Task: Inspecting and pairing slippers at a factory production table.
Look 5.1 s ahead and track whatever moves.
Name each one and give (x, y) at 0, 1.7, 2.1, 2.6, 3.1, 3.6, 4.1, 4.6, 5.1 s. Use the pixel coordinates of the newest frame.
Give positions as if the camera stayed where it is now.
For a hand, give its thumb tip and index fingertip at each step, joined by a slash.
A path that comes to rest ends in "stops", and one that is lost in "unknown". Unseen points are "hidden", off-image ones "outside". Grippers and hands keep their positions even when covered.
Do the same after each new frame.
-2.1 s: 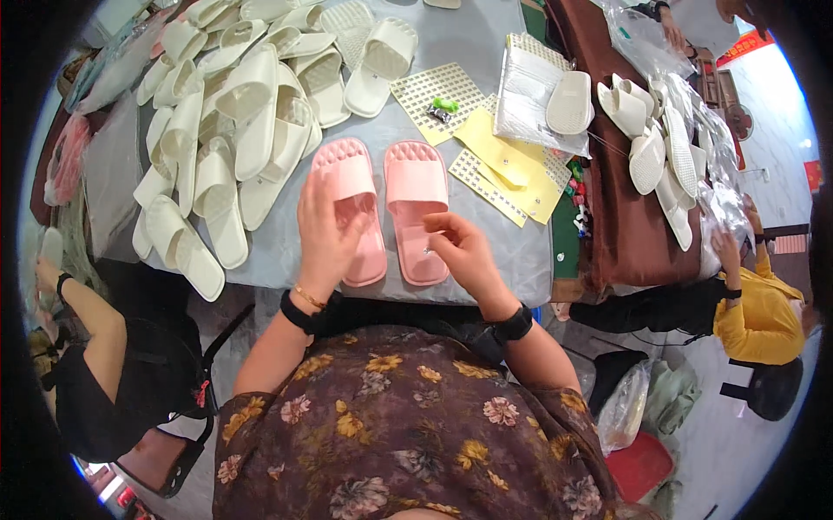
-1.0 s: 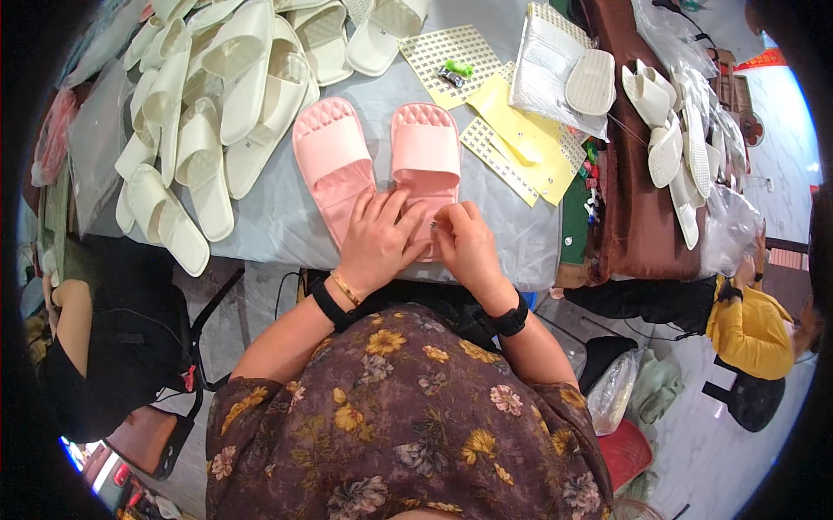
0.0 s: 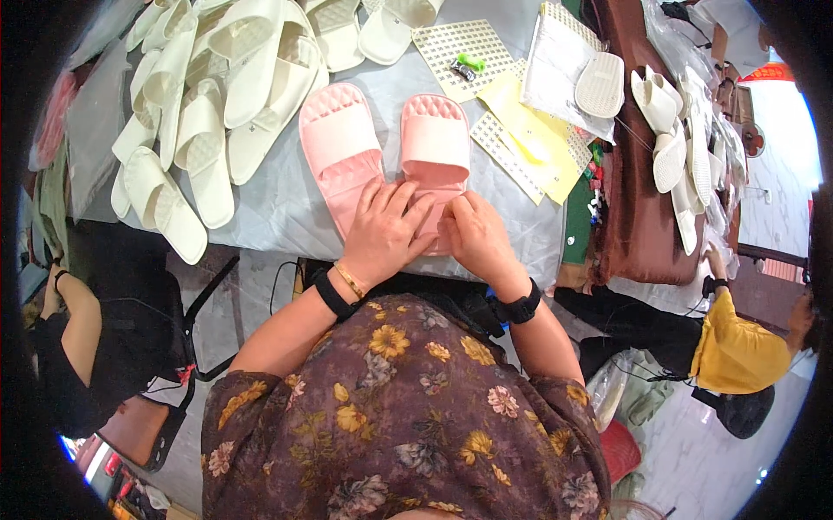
pink slipper: (341, 156) (341, 156) (341, 156) (364, 145) (377, 131) (198, 3) (171, 58) stops
pink slipper: (433, 165) (435, 161) (432, 174) (448, 167) (434, 168) (265, 6) (251, 13) stops
white slipper: (600, 86) (600, 86) (600, 86) (600, 86) (600, 86) (600, 86) (600, 86) (648, 259) (564, 227)
white slipper: (655, 100) (655, 100) (655, 100) (655, 100) (655, 100) (655, 100) (655, 100) (707, 126) (607, 114)
left hand: (430, 234)/(429, 196) (431, 233)/(424, 188) (419, 231)/(419, 196) (440, 204)/(424, 172) (440, 187)/(414, 152) (244, 27)/(234, 15) (326, 174)/(322, 142) (468, 279)/(480, 203) (431, 227)/(394, 138)
right hand: (447, 221)/(450, 214) (450, 184)/(460, 180) (463, 195)/(468, 195) (468, 202)/(471, 198) (467, 203)/(469, 200) (566, 182)/(582, 173) (687, 163)/(691, 163) (782, 192)/(778, 178) (743, 172)/(729, 142)

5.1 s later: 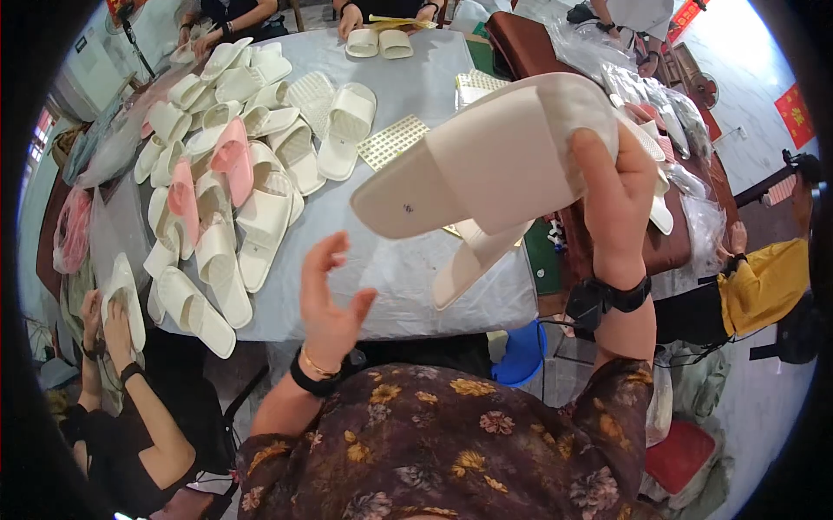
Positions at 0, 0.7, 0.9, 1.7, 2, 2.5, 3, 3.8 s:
white slipper: (479, 257) (419, 261) (401, 179) (412, 266) (380, 247) (338, 248) stops
white slipper: (484, 159) (398, 186) (450, 211) (474, 247) (481, 244) (438, 248) (439, 249) (449, 253)
left hand: (381, 288)/(341, 235) (361, 253)/(354, 224) (399, 275)/(403, 237) (408, 248)/(395, 221) (363, 241)/(362, 232) (438, 305)/(439, 286) (440, 304)/(439, 297) (394, 281)/(388, 278)
right hand: (583, 132)/(566, 117) (478, 248)/(480, 205) (439, 284)/(447, 219) (477, 241)/(423, 240) (479, 241)/(430, 234) (435, 247)/(407, 236) (438, 258)/(413, 252) (457, 274)/(457, 248)

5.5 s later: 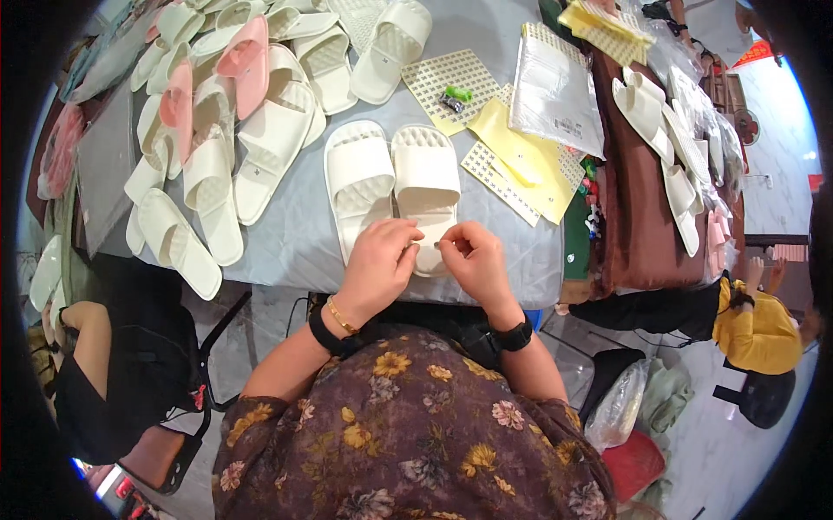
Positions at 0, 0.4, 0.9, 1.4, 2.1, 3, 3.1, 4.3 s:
white slipper: (359, 186) (359, 186) (359, 186) (359, 186) (362, 190) outside stops
white slipper: (426, 192) (427, 192) (427, 190) (427, 190) (422, 195) (273, 127) stops
white slipper: (679, 208) (679, 208) (679, 208) (679, 208) (679, 208) (679, 208) (679, 208) (634, 198)
white slipper: hidden hidden hidden hidden hidden (711, 207) (711, 207) (685, 217)
left hand: (416, 251)/(418, 237) (422, 256)/(419, 215) (422, 257)/(418, 214) (422, 257)/(417, 213) (428, 225)/(406, 192) (232, 103)/(217, 84) (273, 161)/(262, 137) (356, 252)/(352, 234)
right hand: (442, 243)/(445, 241) (449, 224)/(449, 229) (438, 222)/(442, 227) (437, 223)/(451, 212) (463, 226)/(468, 218) (637, 208)/(638, 203) (675, 216)/(679, 212) (658, 205)/(689, 202)

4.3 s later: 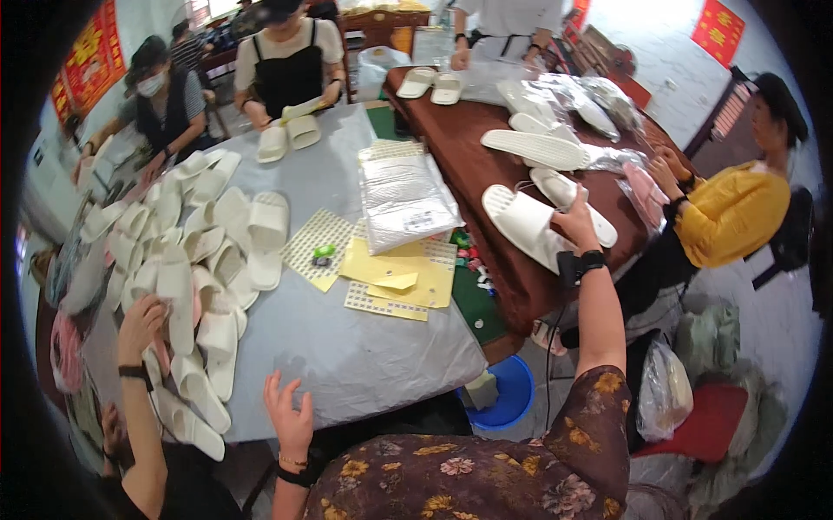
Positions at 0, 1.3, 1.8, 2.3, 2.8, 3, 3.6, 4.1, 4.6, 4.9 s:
white slipper: (526, 226) (509, 236) (304, 371) (288, 365) (280, 366) (276, 364) (278, 364) (279, 363) (278, 365) (273, 360)
white slipper: (573, 205) (526, 226) (330, 344) (328, 345) (315, 337) (316, 332) (306, 332) stops
left hand: (306, 398)/(297, 385) (336, 401)/(327, 385) (299, 371)/(266, 350) (353, 406)/(337, 376) (358, 394)/(344, 363) stops
right hand: (551, 214)/(579, 185) (538, 219)/(548, 204) (342, 359)/(331, 327) (382, 355)/(377, 335) (367, 370)/(359, 358) (364, 373)/(356, 361) (365, 369)/(363, 363) (368, 368)/(365, 361) (367, 371)/(366, 367) (367, 362)/(367, 358)

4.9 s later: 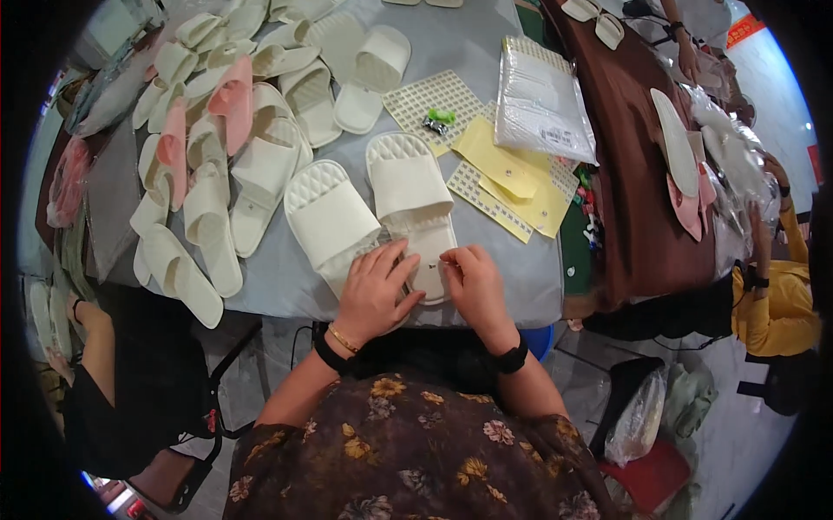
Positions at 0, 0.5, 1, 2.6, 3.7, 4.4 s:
white slipper: (332, 225) (333, 228) (334, 229) (344, 232) (261, 206) (136, 168)
white slipper: (411, 208) (414, 210) (415, 209) (424, 208) (366, 213) (202, 83)
left hand: (418, 293)/(415, 256) (421, 297)/(417, 259) (422, 294)/(417, 259) (429, 258)/(398, 213) (376, 256)/(332, 223) (334, 247)/(326, 211)
right hand: (446, 267)/(447, 262) (437, 268)/(440, 266) (439, 238)/(441, 238) (478, 243)/(483, 238) (479, 245)/(482, 242) (543, 227)/(547, 223)

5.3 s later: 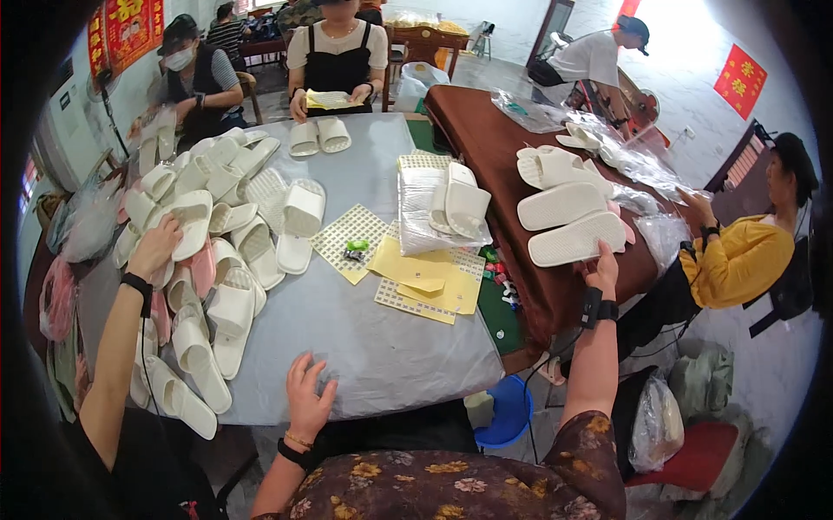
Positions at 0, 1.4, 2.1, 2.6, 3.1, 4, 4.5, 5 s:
white slipper: (575, 240) (309, 372) (312, 371) (324, 361) (312, 351) stops
white slipper: (564, 205) (564, 205) (366, 341) (368, 333) stops
left hand: (330, 386)/(320, 366) (311, 376)/(308, 355) (292, 364)/(293, 350) (309, 364)/(286, 344) (382, 388)/(376, 361) unknown
right hand: (597, 236)/(592, 236) (348, 395)/(327, 369) (379, 328)/(373, 311) (384, 318)/(381, 305) (395, 366)/(391, 359) (398, 367)/(393, 362) (392, 362)/(392, 359) (399, 361)/(395, 354)

